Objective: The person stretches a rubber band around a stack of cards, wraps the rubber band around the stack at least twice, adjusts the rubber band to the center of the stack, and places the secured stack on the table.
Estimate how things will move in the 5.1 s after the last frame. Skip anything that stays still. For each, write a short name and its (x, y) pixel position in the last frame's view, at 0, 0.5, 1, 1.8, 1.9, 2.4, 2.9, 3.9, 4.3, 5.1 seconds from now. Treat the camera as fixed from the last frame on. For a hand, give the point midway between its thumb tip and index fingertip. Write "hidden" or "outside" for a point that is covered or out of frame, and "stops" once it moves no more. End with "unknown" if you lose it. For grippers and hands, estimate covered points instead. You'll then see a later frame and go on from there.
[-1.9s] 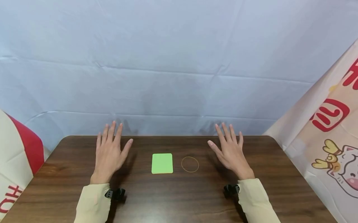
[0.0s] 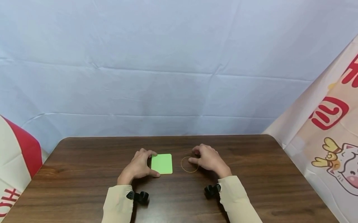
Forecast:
stack of green square cards: (162, 164) (162, 164) (161, 167) (162, 159) (163, 157) (165, 155) (165, 155) (164, 153) (163, 147) (162, 142)
tan rubber band: (189, 164) (189, 164) (189, 164) (189, 164) (189, 164) (190, 165) (189, 164) (190, 163) (192, 147) (198, 139)
left hand: (163, 164) (162, 164) (161, 167) (161, 155) (162, 154) (165, 153) (164, 154) (164, 155) (162, 150) (160, 144)
right hand: (195, 156) (195, 156) (194, 157) (195, 159) (196, 160) (197, 160) (196, 157) (194, 158) (195, 145) (199, 134)

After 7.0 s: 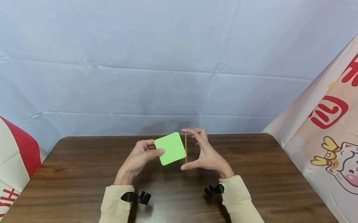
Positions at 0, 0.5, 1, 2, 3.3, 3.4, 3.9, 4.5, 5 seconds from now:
stack of green square cards: (170, 149) (175, 154) (176, 155) (160, 135) (155, 130) (155, 129) (156, 130) (160, 137) (166, 148)
tan rubber band: (186, 149) (184, 153) (182, 155) (170, 143) (164, 129) (165, 129) (169, 132) (170, 142) (177, 152)
left hand: (169, 149) (173, 153) (174, 154) (160, 138) (155, 133) (156, 133) (157, 132) (158, 136) (164, 146)
right hand: (186, 148) (184, 152) (182, 156) (181, 166) (181, 139) (181, 139) (185, 138) (188, 144) (187, 153)

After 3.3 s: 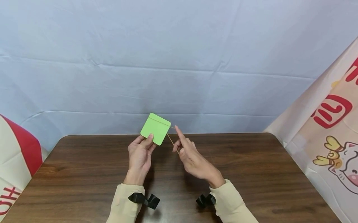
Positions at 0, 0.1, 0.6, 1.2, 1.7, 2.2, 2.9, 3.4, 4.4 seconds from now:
stack of green square cards: (156, 129) (156, 128) (157, 129) (161, 136) (167, 147) (170, 156) (173, 159) (173, 157) (171, 154)
tan rubber band: (166, 128) (166, 128) (170, 131) (171, 141) (178, 152) (180, 159) (181, 161) (179, 158) (176, 154)
left hand: (156, 132) (157, 132) (158, 131) (159, 135) (165, 146) (170, 154) (173, 158) (173, 155) (173, 155)
right hand: (182, 138) (182, 138) (186, 137) (189, 144) (188, 152) (186, 156) (186, 156) (183, 157) (184, 154)

